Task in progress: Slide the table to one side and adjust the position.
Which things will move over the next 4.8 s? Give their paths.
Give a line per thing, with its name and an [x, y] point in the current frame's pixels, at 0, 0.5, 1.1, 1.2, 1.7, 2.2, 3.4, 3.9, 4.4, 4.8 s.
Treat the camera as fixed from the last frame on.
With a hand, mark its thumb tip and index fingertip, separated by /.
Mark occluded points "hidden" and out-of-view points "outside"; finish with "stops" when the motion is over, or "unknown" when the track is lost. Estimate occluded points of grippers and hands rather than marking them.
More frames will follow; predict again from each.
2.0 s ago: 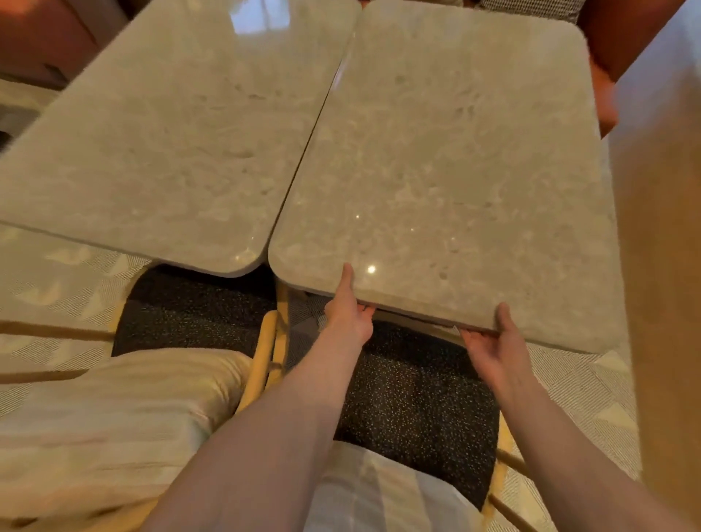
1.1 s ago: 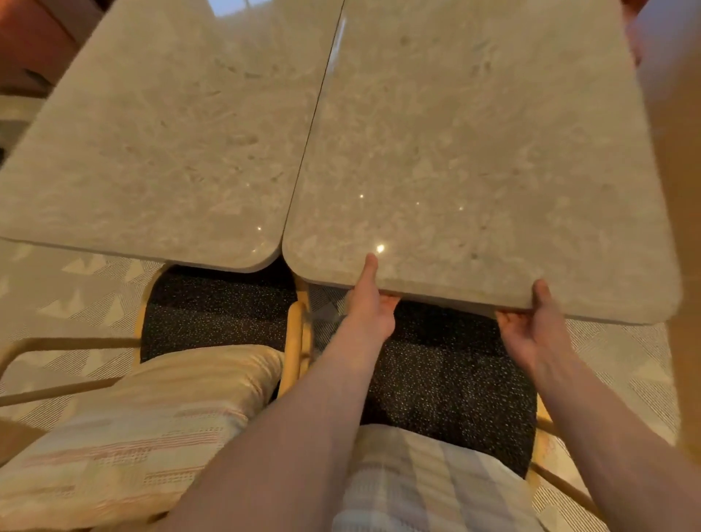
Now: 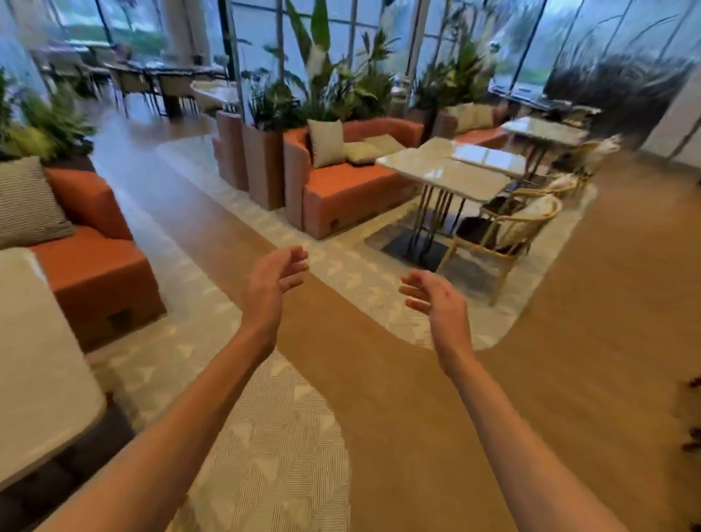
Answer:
left hand: [292, 247]/[310, 248] [394, 179]/[405, 182] [489, 128]/[497, 130] [500, 135]/[507, 137] [551, 141]/[558, 142] [624, 134]/[631, 136] [620, 113]/[621, 115] [579, 111]/[580, 111] [540, 111]/[540, 110] [523, 114]/[521, 114]
right hand: [430, 271]/[409, 273] [485, 207]/[470, 206] [560, 147]/[547, 149] [566, 148]/[554, 149] [607, 149]/[598, 148] [676, 146]/[668, 146] [649, 114]/[642, 116] [588, 107]/[586, 108] [545, 107]/[545, 108] [521, 110]/[521, 111]

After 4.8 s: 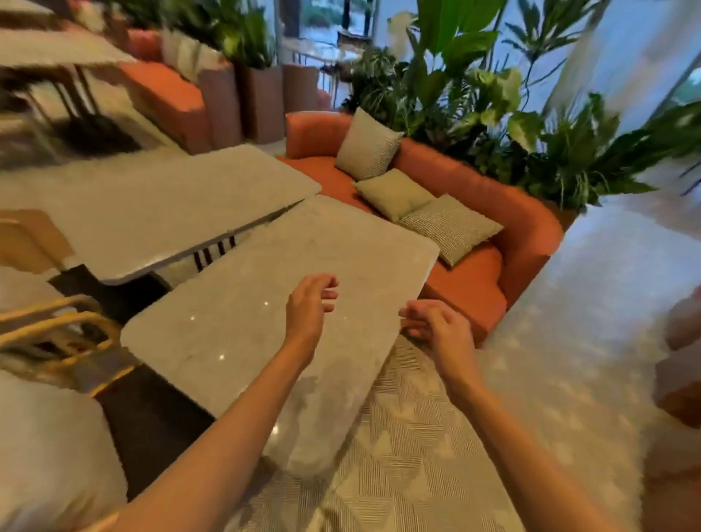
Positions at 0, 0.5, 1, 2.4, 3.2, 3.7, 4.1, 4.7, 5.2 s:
marble-top table: [287, 307] [287, 307] [314, 299] [291, 293] [279, 299] [293, 296] [295, 290] stops
left hand: [326, 279]/[341, 280] [289, 368]/[281, 366] [322, 402]/[286, 401] [272, 397]/[247, 388] [243, 390]/[221, 379] [243, 391]/[225, 381] [288, 353]/[279, 354] [340, 216]/[338, 215] [329, 206]/[326, 204]
right hand: [421, 305]/[406, 307] [342, 331]/[337, 325] [330, 382]/[320, 359] [296, 376]/[290, 353] [270, 372]/[268, 349] [272, 371]/[269, 347] [287, 353]/[277, 353] [358, 209]/[351, 214] [342, 196]/[338, 201]

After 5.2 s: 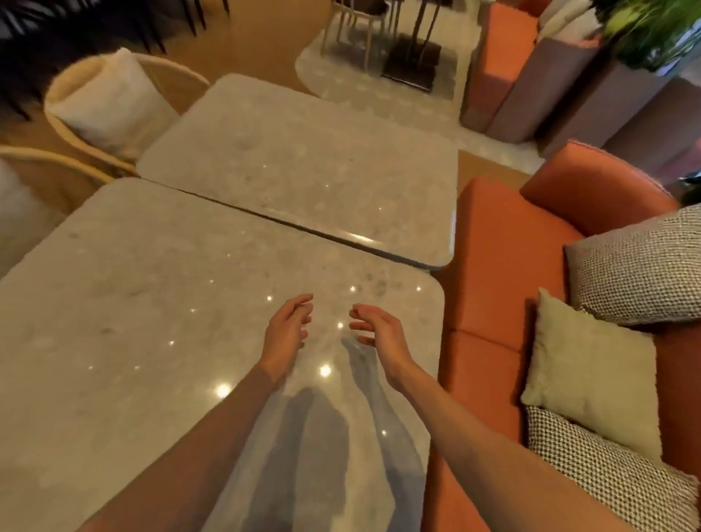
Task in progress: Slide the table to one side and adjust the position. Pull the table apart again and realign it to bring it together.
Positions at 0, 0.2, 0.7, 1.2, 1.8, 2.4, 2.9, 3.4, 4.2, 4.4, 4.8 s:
marble-top table: [208, 346] [208, 346] [208, 346] [208, 346] [234, 345] [240, 346] [244, 347] [249, 347] [251, 334] stops
left hand: [310, 306]/[317, 298] [300, 341]/[303, 332] [267, 447]/[272, 434] [329, 447]/[328, 440] [406, 485]/[411, 484] [408, 466]/[397, 451] [418, 458]/[405, 443] [425, 448]/[413, 438] [294, 433]/[290, 412] outside unknown
right hand: [360, 311]/[350, 310] [344, 319]/[334, 321] [331, 378]/[319, 381] [363, 356]/[362, 359] [430, 341]/[439, 354] [422, 321]/[413, 336] [426, 319]/[418, 334] [429, 314]/[420, 329] [319, 368]/[318, 382] [228, 422]/[205, 444] outside

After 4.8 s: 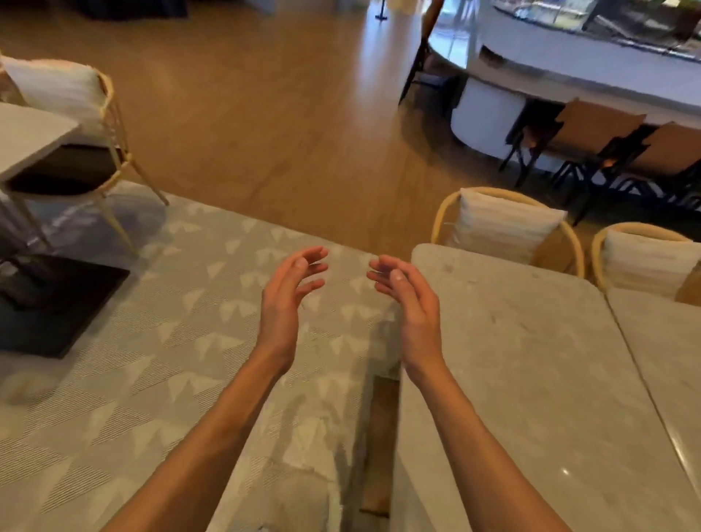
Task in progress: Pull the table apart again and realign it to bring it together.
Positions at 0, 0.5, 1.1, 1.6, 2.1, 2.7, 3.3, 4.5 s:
marble-top table: [27, 134] [27, 134] [27, 134] [27, 134] [27, 134] [27, 134] outside outside
left hand: [312, 259]/[331, 251] outside/[7, 117] outside outside outside outside outside outside
right hand: [396, 272]/[381, 263] [121, 116]/[109, 114] outside outside outside outside outside outside

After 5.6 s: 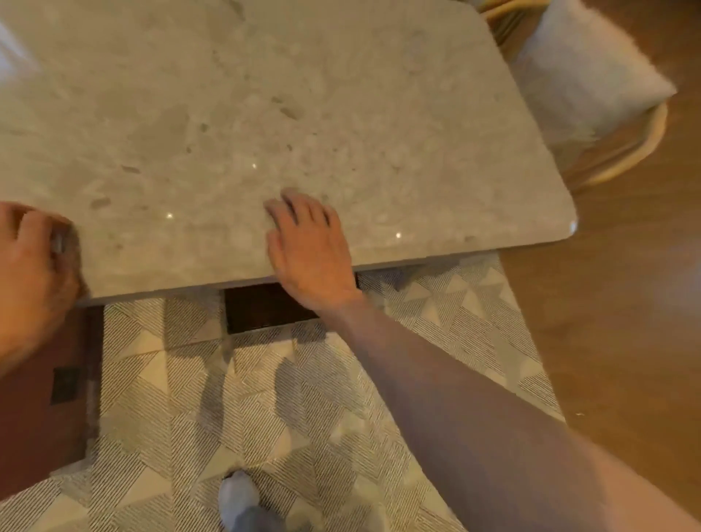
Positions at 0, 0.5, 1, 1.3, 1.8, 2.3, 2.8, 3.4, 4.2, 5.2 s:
marble-top table: hidden [335, 124] [343, 119] [338, 116] [335, 115] [334, 121] [297, 112] [297, 112] [297, 112] [303, 152]

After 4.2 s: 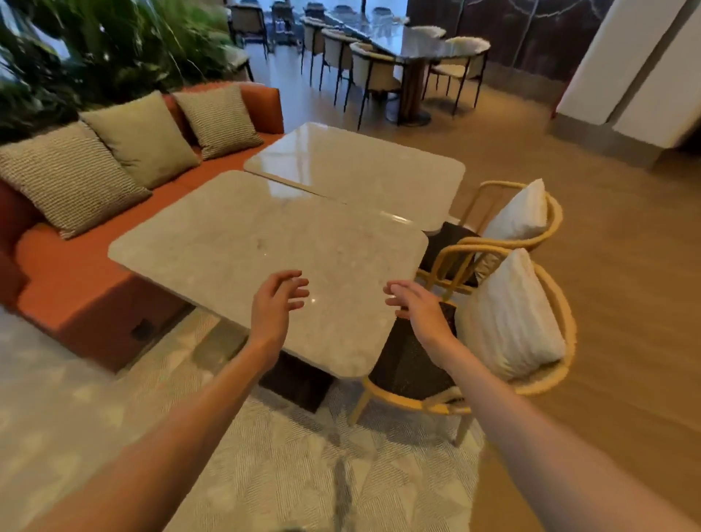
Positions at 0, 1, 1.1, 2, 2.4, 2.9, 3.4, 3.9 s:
marble-top table: [279, 252] [280, 270] [281, 271] [274, 267] [277, 270] [282, 280] [284, 277] [288, 282]
left hand: [292, 279]/[302, 273] [376, 310]/[393, 314] [377, 311]/[395, 315] [382, 314]/[378, 324] [384, 312]/[379, 318] [385, 318]/[381, 325] [391, 315]/[387, 320] [390, 315]/[386, 321]
right hand: [392, 284]/[384, 284] [406, 258]/[410, 266] [405, 261]/[409, 270] [411, 256]/[407, 265] [412, 258]/[408, 264] [415, 260]/[412, 262] stops

